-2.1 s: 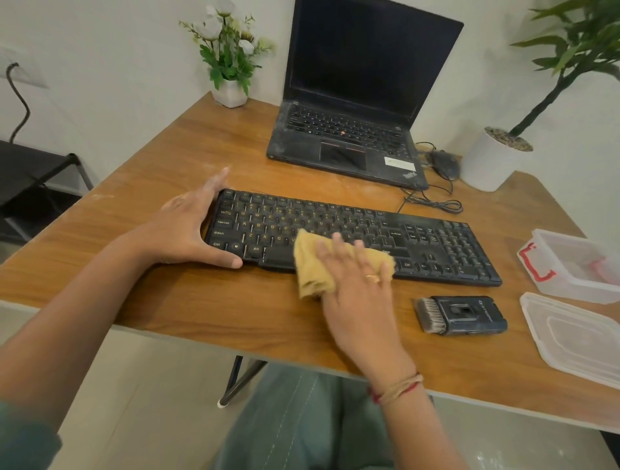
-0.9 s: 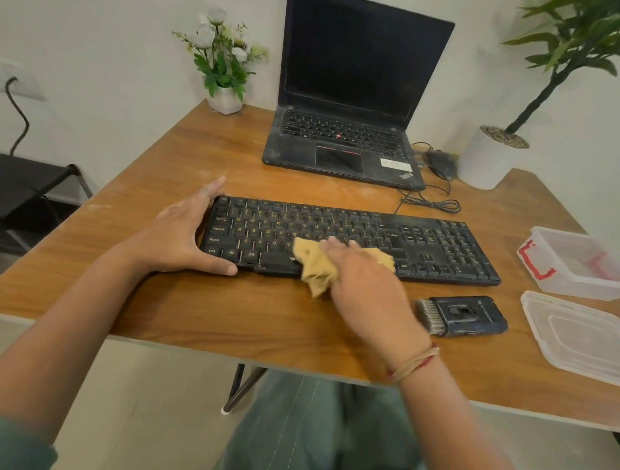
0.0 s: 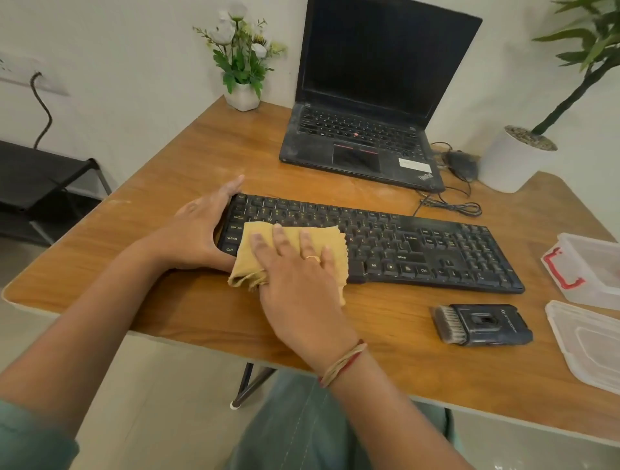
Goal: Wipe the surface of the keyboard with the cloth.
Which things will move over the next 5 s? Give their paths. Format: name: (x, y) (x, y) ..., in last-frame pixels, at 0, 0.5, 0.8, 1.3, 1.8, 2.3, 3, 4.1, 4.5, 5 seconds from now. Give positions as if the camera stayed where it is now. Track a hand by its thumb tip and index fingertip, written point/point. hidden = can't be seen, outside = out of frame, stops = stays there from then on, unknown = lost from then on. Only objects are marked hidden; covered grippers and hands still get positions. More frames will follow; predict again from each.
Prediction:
yellow cloth: (289, 252) (280, 253) (383, 227) (296, 235) (350, 214) (290, 235) (356, 239) (376, 246) (280, 251) (286, 244)
right hand: (265, 267)/(256, 221) (259, 269)/(236, 228) (384, 237)/(386, 206) (293, 247)/(282, 206) (308, 217)/(318, 184) (274, 254)/(254, 218) (324, 249)/(323, 212) (346, 255)/(354, 217) (264, 273)/(243, 244) (265, 263)/(249, 227)

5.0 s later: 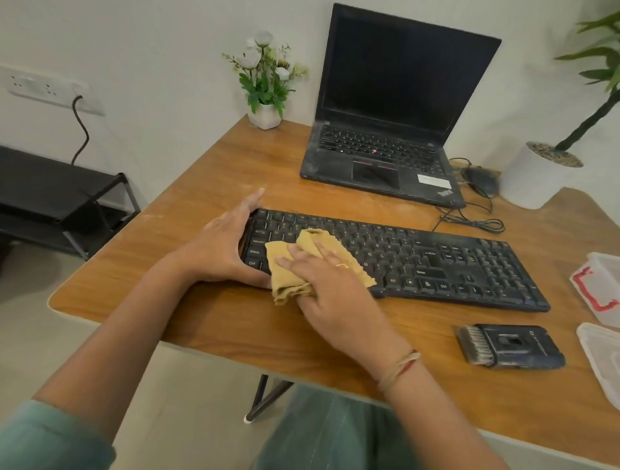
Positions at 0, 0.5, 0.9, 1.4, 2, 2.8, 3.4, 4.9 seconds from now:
yellow cloth: (310, 260) (335, 248) (391, 241) (371, 256) (400, 251) (432, 239) (461, 245) (460, 238)
left hand: (276, 284)/(267, 187) (273, 294)/(268, 191) (273, 296)/(268, 191) (274, 288)/(257, 179) (281, 276)/(253, 178) (298, 279)/(276, 183) stops
right hand: (290, 279)/(275, 242) (309, 260)/(300, 227) (387, 238)/(390, 264) (344, 271)/(339, 231) (374, 264)/(374, 228) (397, 233)/(405, 225) (468, 258)/(455, 227) (461, 246)/(457, 235)

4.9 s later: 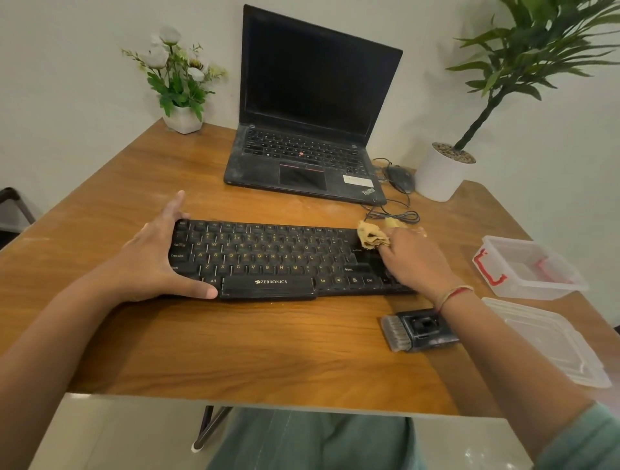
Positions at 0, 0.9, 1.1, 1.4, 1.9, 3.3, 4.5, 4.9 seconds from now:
yellow cloth: (380, 234) (360, 259) (398, 247) (374, 256) (372, 261) (459, 223) (403, 244) (418, 246)
right hand: (380, 241)/(378, 231) (361, 276)/(339, 247) (398, 263)/(384, 233) (384, 267)/(367, 236) (364, 279)/(346, 247) (470, 197)/(452, 201) (419, 255)/(400, 230) (437, 256)/(416, 229)

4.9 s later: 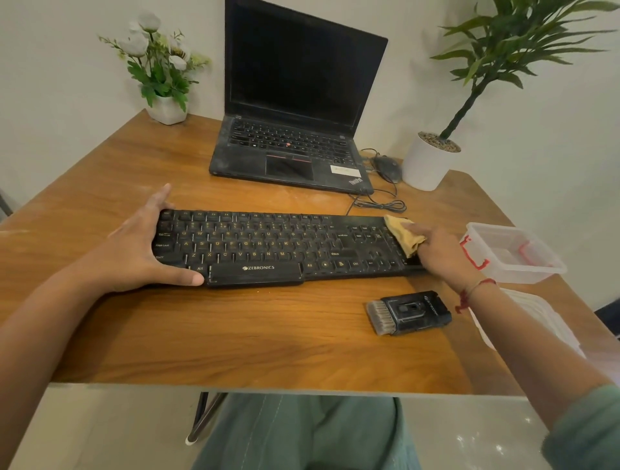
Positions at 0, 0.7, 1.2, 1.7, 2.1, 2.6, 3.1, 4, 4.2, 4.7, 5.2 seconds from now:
yellow cloth: (404, 235) (413, 251) (407, 247) (399, 247) (405, 246) (401, 248) (394, 261) (408, 241) (393, 223) (405, 239) (422, 259)
left hand: (202, 284)/(174, 181) (198, 283)/(172, 181) (201, 281)/(173, 181) (200, 281)/(173, 181) (198, 282)/(182, 188) (198, 282)/(188, 192) (198, 284)/(187, 190) (200, 283)/(179, 188) (198, 283)/(186, 191) stops
right hand: (423, 244)/(402, 218) (427, 269)/(398, 237) (423, 258)/(388, 234) (400, 265)/(380, 244) (402, 264)/(395, 253) (408, 269)/(388, 257) (403, 283)/(380, 274) (420, 243)/(408, 234) (407, 235)/(392, 209) (420, 244)/(396, 224) (438, 267)/(413, 258)

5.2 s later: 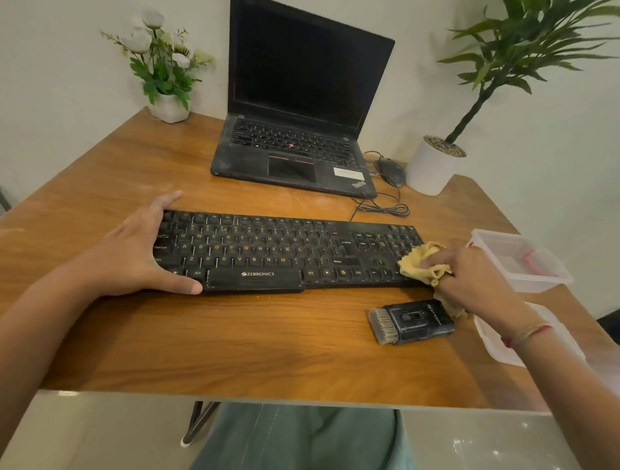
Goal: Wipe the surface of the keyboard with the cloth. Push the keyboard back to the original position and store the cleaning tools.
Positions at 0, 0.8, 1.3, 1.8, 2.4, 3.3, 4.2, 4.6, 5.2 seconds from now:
yellow cloth: (426, 266) (396, 228) (406, 252) (368, 260) (418, 317) (427, 333) stops
black external keyboard: (296, 251) (296, 251) (297, 252) (301, 253) (300, 255) (304, 256) (309, 243) (316, 223) (318, 211)
left hand: (198, 292)/(188, 192) (200, 289)/(185, 193) (199, 289)/(187, 191) (200, 290)/(187, 188) (198, 294)/(191, 192) (201, 299)/(189, 188) (156, 213)/(147, 195) (192, 184)/(182, 176) (199, 179)/(180, 167)
right hand: (442, 275)/(416, 265) (413, 235)/(384, 221) (414, 254)/(413, 257) (369, 242)/(359, 246) (416, 326)/(405, 284) (487, 295)/(449, 263) (412, 228)/(431, 223) (410, 213)/(432, 211) (404, 201)/(426, 201)

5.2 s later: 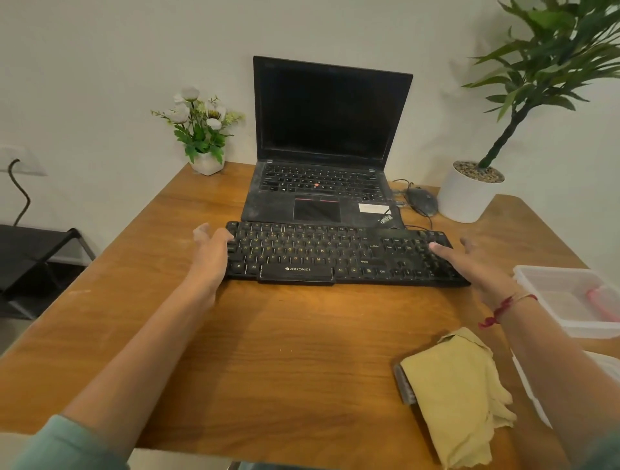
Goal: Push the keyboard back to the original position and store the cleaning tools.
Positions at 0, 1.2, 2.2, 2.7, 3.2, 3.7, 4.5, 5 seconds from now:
yellow cloth: (457, 395) (457, 395) (450, 357) (516, 328) (538, 325) (568, 326) (614, 278) (597, 285)
left hand: (227, 235)/(212, 223) (394, 353)/(400, 325) (426, 373)/(424, 342) (485, 282)/(477, 291) (507, 294)/(497, 295) (493, 293)/(531, 265) (577, 259)/(581, 247) (574, 263)/(582, 262)
right hand: (431, 239)/(458, 234) (434, 373)/(426, 329) (462, 382)/(448, 357) (541, 291)/(537, 269) (566, 263)/(532, 268) (584, 275)/(553, 287) outside outside/(613, 270)

